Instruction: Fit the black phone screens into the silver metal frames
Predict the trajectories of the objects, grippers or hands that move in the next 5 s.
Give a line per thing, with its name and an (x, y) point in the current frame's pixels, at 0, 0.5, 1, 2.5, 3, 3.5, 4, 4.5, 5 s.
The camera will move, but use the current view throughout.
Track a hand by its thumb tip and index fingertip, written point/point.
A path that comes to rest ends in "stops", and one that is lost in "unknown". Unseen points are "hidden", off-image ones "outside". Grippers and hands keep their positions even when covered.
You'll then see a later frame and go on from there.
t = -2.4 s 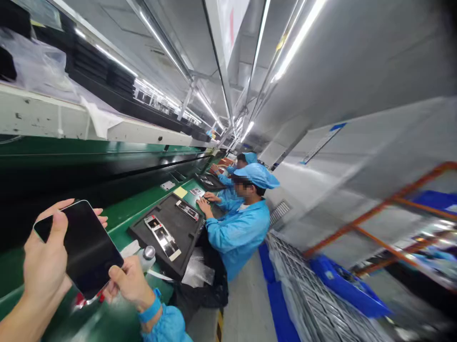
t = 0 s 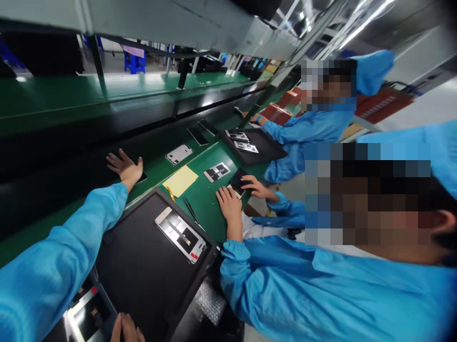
silver metal phone frame: (179, 154) (179, 152) (101, 163) (80, 336) (91, 339) (58, 308) (18, 257) outside outside
left hand: (144, 159)/(127, 152) (184, 160)/(179, 144) outside unknown

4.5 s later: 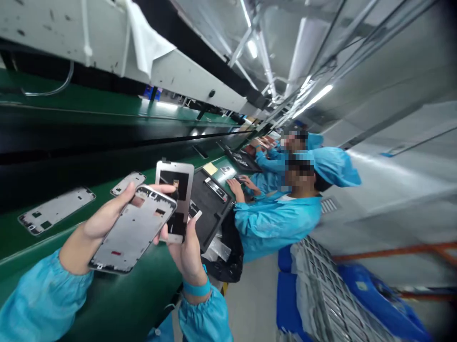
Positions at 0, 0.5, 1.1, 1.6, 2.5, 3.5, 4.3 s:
silver metal phone frame: (134, 230) (134, 235) (155, 218) (155, 216) (140, 226) (161, 260) (136, 210)
black phone screen: (174, 200) (204, 223) (193, 241) (178, 230) (142, 225) (161, 260) (136, 210)
left hand: (133, 176)/(174, 188) (129, 175)/(175, 188) (112, 176)/(144, 159) (119, 193)/(142, 172) (116, 177)/(159, 183) (189, 223)/(197, 229) (84, 164)/(130, 168)
right hand: (194, 216)/(161, 221) (206, 252)/(183, 231) (185, 284)/(187, 237) (170, 288)/(172, 239) (156, 247)/(172, 200) (197, 219)/(179, 249) (147, 257)/(151, 283)

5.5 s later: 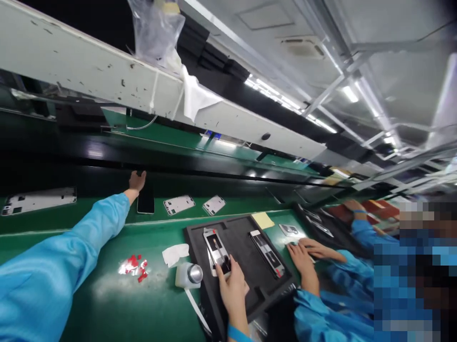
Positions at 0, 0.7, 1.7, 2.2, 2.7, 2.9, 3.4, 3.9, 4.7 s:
silver metal phone frame: (214, 205) (225, 201) (180, 198) (112, 262) (100, 268) (109, 281) (134, 267) (113, 221) (125, 236)
black phone screen: (218, 252) (230, 256) (234, 261) (174, 255) (165, 238) (168, 227) (177, 244) (144, 177) (168, 255)
left hand: (148, 168)/(142, 166) (225, 210)/(223, 200) (162, 156)/(174, 168) (134, 205)/(171, 213) (123, 214)/(171, 234) (129, 254)/(174, 237) (130, 271)/(166, 236) (105, 177)/(146, 184) (115, 188)/(150, 189)
right hand: (216, 262)/(224, 256) (223, 261)/(231, 256) (243, 263)/(237, 263) (190, 267)/(188, 263) (176, 259)/(178, 250) (179, 260)/(188, 227) (190, 270)/(182, 276) (145, 256)/(148, 264) (146, 304)/(167, 255)

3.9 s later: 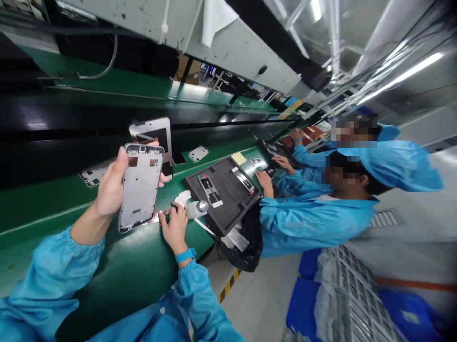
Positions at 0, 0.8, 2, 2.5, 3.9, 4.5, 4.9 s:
silver metal phone frame: (141, 187) (151, 198) (157, 206) (159, 218) (175, 162) (215, 149) (215, 149)
black phone screen: (153, 139) (194, 200) (160, 195) (153, 213) (165, 160) (206, 149) (206, 149)
silver metal phone frame: (199, 153) (199, 153) (199, 153) (199, 153) (199, 153) (199, 153) (250, 141)
black phone screen: (210, 191) (210, 191) (210, 191) (210, 191) (210, 191) (214, 186) (219, 191)
left hand: (124, 144)/(157, 146) (139, 154)/(161, 151) (170, 187)/(164, 167) (154, 166)/(181, 179) (134, 129)/(174, 124) unknown
right hand: (162, 212)/(165, 217) (190, 235)/(191, 201) (152, 228)/(162, 188) (197, 199)/(173, 178) (183, 198)/(175, 215) (210, 197)/(221, 189) (219, 193)/(222, 195)

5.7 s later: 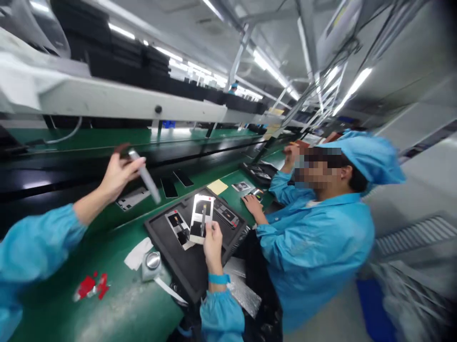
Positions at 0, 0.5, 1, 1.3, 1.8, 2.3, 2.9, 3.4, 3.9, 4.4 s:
silver metal phone frame: (144, 176) (125, 267) (162, 253) (121, 232) (112, 270) (122, 236) (124, 229) (125, 247) (119, 249) (111, 281)
black phone screen: (201, 219) (97, 231) (79, 237) (20, 199) (62, 246) (75, 278) (35, 300) (41, 262) (11, 263) outside
left hand: (147, 159)/(136, 146) (44, 249)/(103, 247) (51, 295)/(95, 240) outside/(50, 214) outside/(15, 264) outside/(32, 216) outside outside outside outside/(26, 265)
right hand: (208, 219)/(204, 228) (109, 248)/(114, 235) (85, 224)/(96, 228) (100, 268)/(102, 276) (95, 267)/(79, 265) outside/(80, 268) outside/(42, 289) outside/(54, 257) outside/(34, 258) (23, 266)/(35, 304)

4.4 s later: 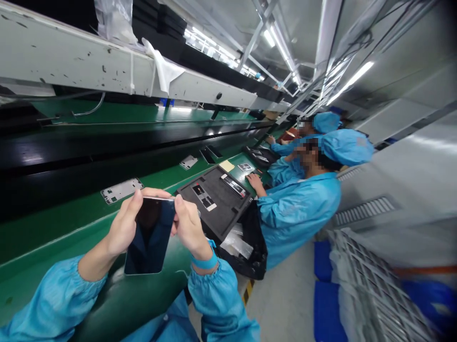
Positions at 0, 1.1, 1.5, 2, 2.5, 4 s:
silver metal phone frame: (150, 235) (127, 206) (126, 205) (119, 206) (110, 206) (116, 208)
black phone screen: (150, 235) (127, 206) (126, 205) (119, 206) (110, 206) (116, 208)
left hand: (145, 189)/(168, 198) (107, 164)/(118, 165) (91, 165)/(112, 164) (68, 167)/(99, 161) (50, 170)/(86, 160) (58, 172)/(97, 164)
right hand: (179, 194)/(165, 223) (147, 231)/(155, 253) (123, 252)/(134, 272) (161, 215)/(157, 213) (165, 222)/(163, 224) (162, 229)/(160, 260)

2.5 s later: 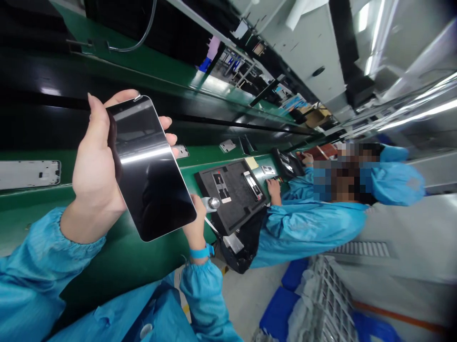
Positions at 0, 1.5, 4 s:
silver metal phone frame: (150, 168) (159, 173) hidden
black phone screen: (150, 168) (159, 173) hidden
left hand: (88, 94)/(138, 96) (99, 101)/(150, 107) unknown
right hand: (187, 200)/(183, 201) (206, 214)/(184, 240) unknown

